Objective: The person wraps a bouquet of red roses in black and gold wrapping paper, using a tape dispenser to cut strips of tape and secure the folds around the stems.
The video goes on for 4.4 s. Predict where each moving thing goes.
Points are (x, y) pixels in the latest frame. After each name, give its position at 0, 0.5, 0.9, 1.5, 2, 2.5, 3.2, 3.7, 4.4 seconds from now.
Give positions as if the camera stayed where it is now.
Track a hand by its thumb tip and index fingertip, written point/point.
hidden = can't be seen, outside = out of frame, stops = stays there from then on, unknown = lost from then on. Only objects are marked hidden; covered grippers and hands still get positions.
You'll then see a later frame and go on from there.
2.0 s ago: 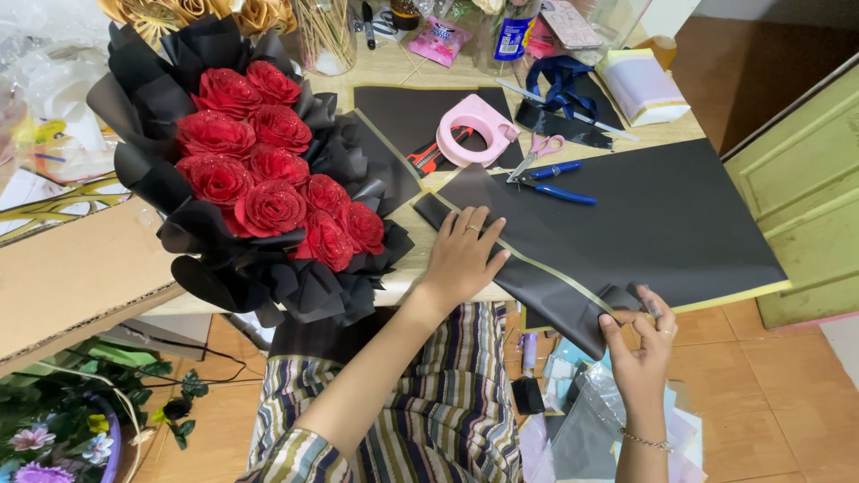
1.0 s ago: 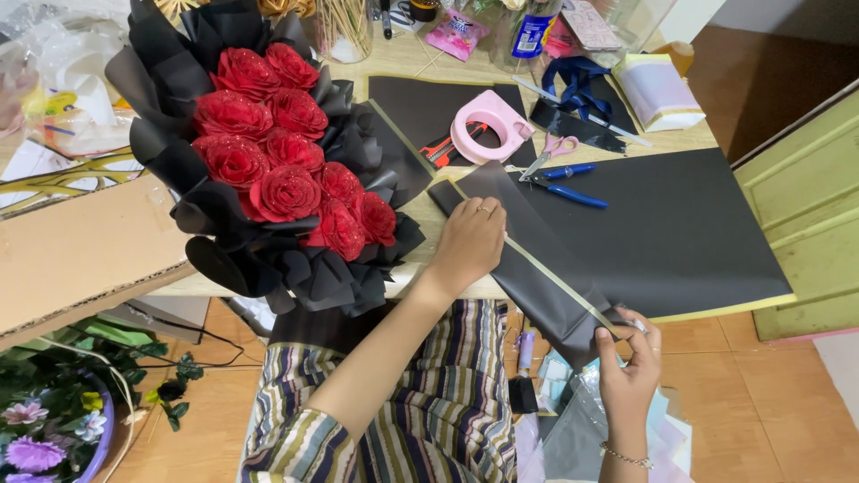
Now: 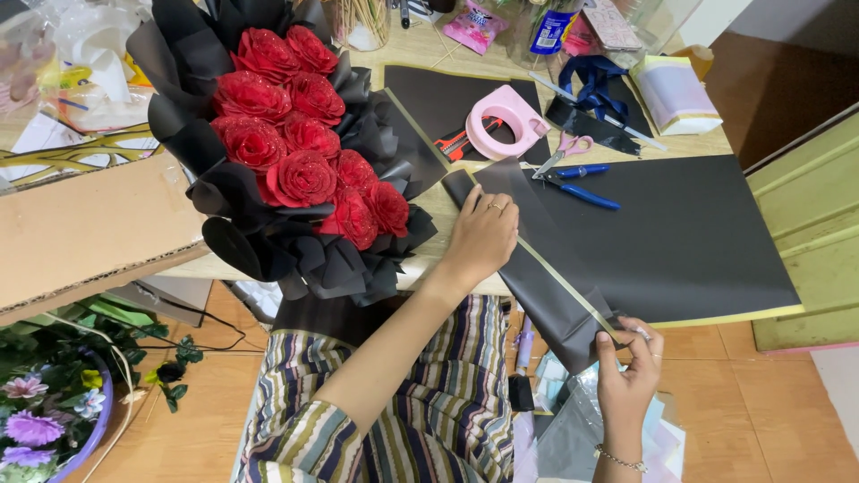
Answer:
folded black paper with gold stripe: (537, 268) (533, 266) (534, 264) (533, 264) (523, 256) (523, 259) stops
left hand: (513, 228)/(510, 225) (517, 240)/(504, 230) (534, 276)/(503, 236) (533, 291)/(509, 223) (533, 295)/(505, 211) (530, 292)/(503, 209) (533, 290)/(512, 219) stops
right hand: (604, 335)/(605, 342) (601, 338)/(601, 344) (658, 345)/(668, 337) (593, 260)/(597, 236) (559, 225)/(555, 207) (547, 239)/(548, 223) (548, 246)/(544, 231) (546, 233)/(541, 227) (550, 253)/(552, 237)

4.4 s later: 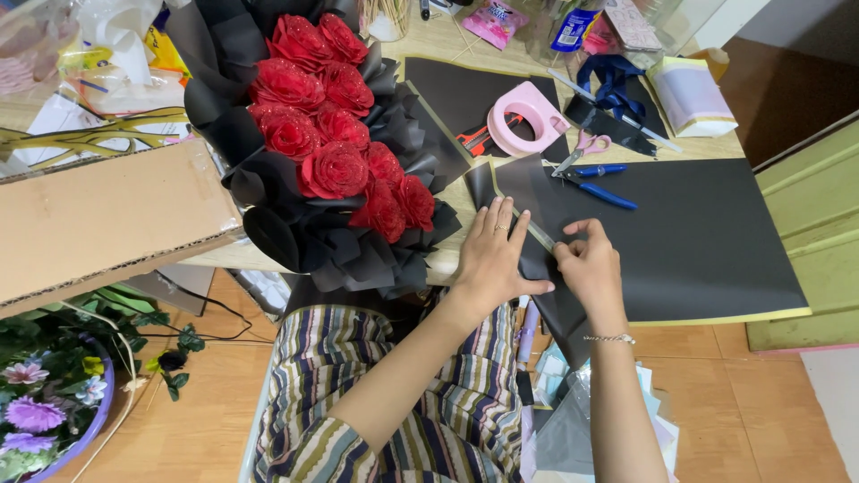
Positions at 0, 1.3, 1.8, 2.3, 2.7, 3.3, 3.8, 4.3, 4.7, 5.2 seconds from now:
folded black paper with gold stripe: (541, 260) (541, 268) (552, 280) (544, 277) (544, 277) (547, 273) (536, 292) (588, 247) (583, 167) (540, 166)
large black gold-bordered wrapping sheet: (342, 298) (342, 298) (342, 298) (342, 298) (342, 298) (342, 298) (342, 298) (342, 298) (342, 298) (372, 304)
left hand: (551, 291)/(525, 214) (546, 293)/(523, 217) (549, 256)/(535, 213) (527, 220)/(517, 187) (524, 221)/(519, 191) (518, 213)/(507, 178) (511, 219)/(510, 186) (502, 334)/(517, 276) (348, 349)/(357, 329) (346, 309)/(334, 276)
right hand: (564, 250)/(567, 234) (560, 288)/(558, 259) (625, 353)/(601, 340) (596, 354)/(596, 342) (591, 354)/(590, 361) (597, 355)/(604, 345) (578, 346)/(567, 330) (616, 269)/(613, 235) (613, 170)/(614, 151) (558, 173)/(554, 156)

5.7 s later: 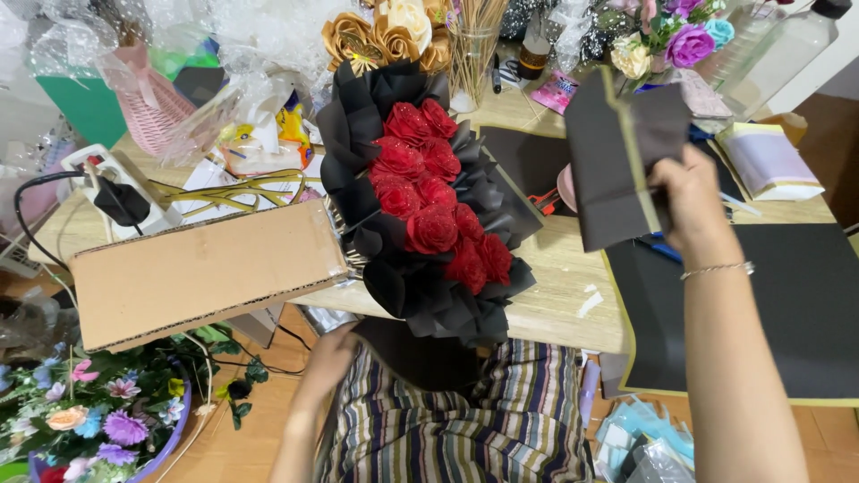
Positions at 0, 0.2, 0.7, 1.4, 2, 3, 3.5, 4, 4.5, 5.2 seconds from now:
folded black paper with gold stripe: (625, 158) (577, 173) (568, 189) stops
large black gold-bordered wrapping sheet: (413, 357) (387, 363) (375, 397) (490, 452) (644, 385) (651, 402) (780, 378) outside (840, 190) (761, 189)
left hand: (355, 336)/(362, 322) (314, 350)/(323, 339) (304, 369)/(304, 385) outside/(357, 477) (572, 264)/(599, 277) (578, 302)/(589, 289) (621, 305)/(630, 284) (620, 308)/(650, 296) (609, 306)/(644, 297) (625, 300)/(627, 306)
right hand: (650, 184)/(660, 171) (618, 200)/(634, 173) (630, 217)/(644, 193) (559, 350)/(543, 341) (706, 477)/(733, 445) (707, 438)/(709, 457) (846, 417)/(844, 408) outside (825, 231)/(845, 227) (827, 220)/(827, 235)

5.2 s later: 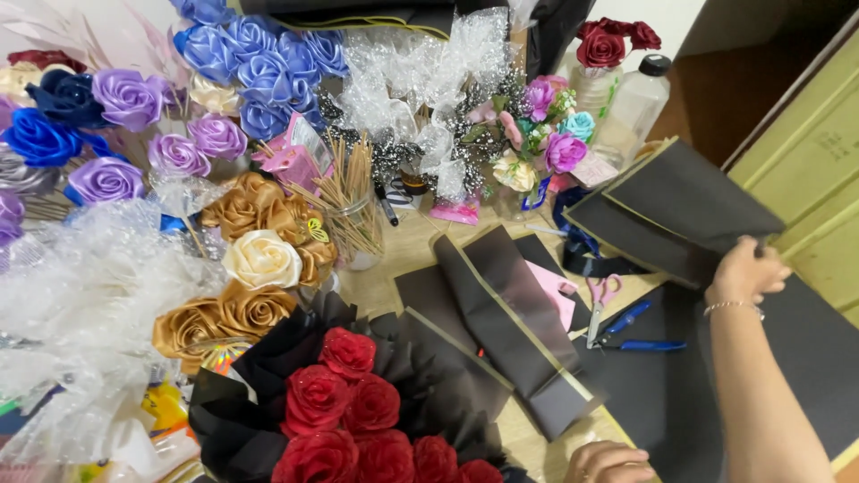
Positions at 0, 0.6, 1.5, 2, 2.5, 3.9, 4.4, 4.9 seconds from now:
large black gold-bordered wrapping sheet: (671, 215) (674, 213) (699, 207) stops
small black gold-edged wrapping sheet: (425, 298) (425, 298) (425, 298) (425, 298) (425, 298) (463, 291) (471, 284) (597, 239)
left hand: (647, 470)/(650, 471) (619, 468)/(646, 455) (631, 469)/(653, 458) (624, 475)/(646, 454) (612, 466)/(625, 452) (586, 468)/(586, 438) (599, 459)/(597, 436) (591, 456)/(597, 431)
right hand: (746, 238)/(749, 248) (658, 256)/(663, 294) outside unknown

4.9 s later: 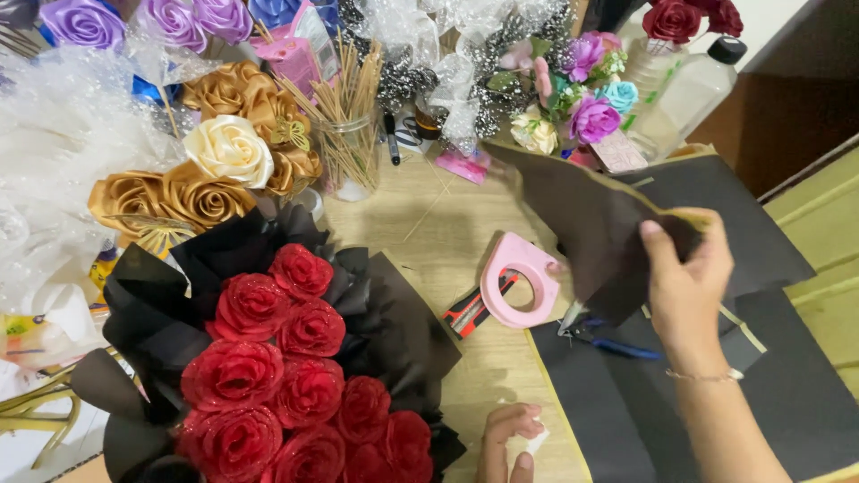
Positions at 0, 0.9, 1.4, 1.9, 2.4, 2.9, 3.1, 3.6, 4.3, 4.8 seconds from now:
small black gold-edged wrapping sheet: (597, 231) (628, 434) (587, 420) (573, 480) (577, 445) (576, 404) (578, 415) (587, 451) stops
pink tape dispenser: (522, 279) (522, 279) (522, 279) (519, 283) (567, 258) (653, 386) (673, 394) outside outside outside
left hand: (522, 452)/(538, 429) outside outside/(564, 448) outside/(554, 476) outside/(549, 434) (555, 418)/(537, 372) (560, 441)/(548, 398) outside outside outside
right hand: (653, 226)/(671, 218) (719, 467)/(755, 443) (681, 427)/(717, 398) (513, 334)/(518, 303) (566, 302)/(575, 283) (660, 449)/(661, 433) (670, 453)/(669, 438) outside outside outside

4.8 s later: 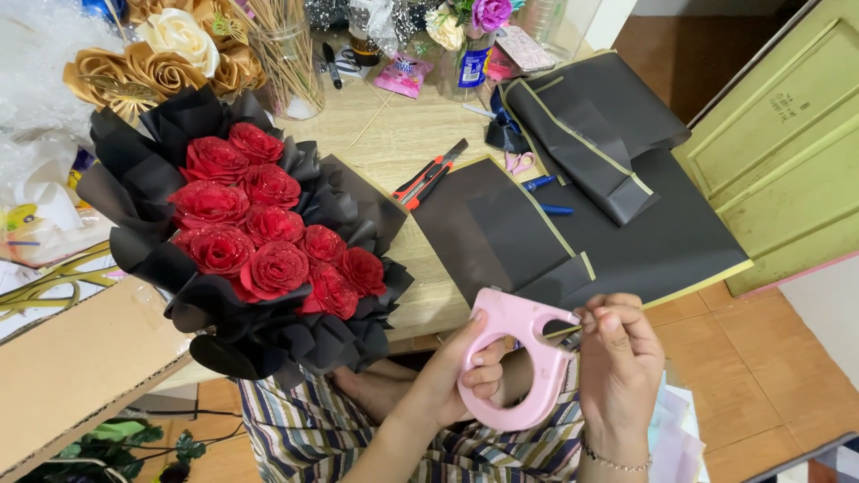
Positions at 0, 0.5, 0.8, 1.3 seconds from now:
pink tape dispenser: (517, 358) (510, 369) (540, 429) (521, 277)
strip of clear tape: (564, 330) (565, 326) (568, 302) (641, 261)
left hand: (486, 311)/(486, 351) (485, 324)/(479, 353) (513, 382)/(529, 369) (475, 282)/(504, 280)
right hand: (605, 316)/(599, 316) (590, 302)/(583, 309) (579, 291)/(581, 294) (564, 320)/(632, 257)

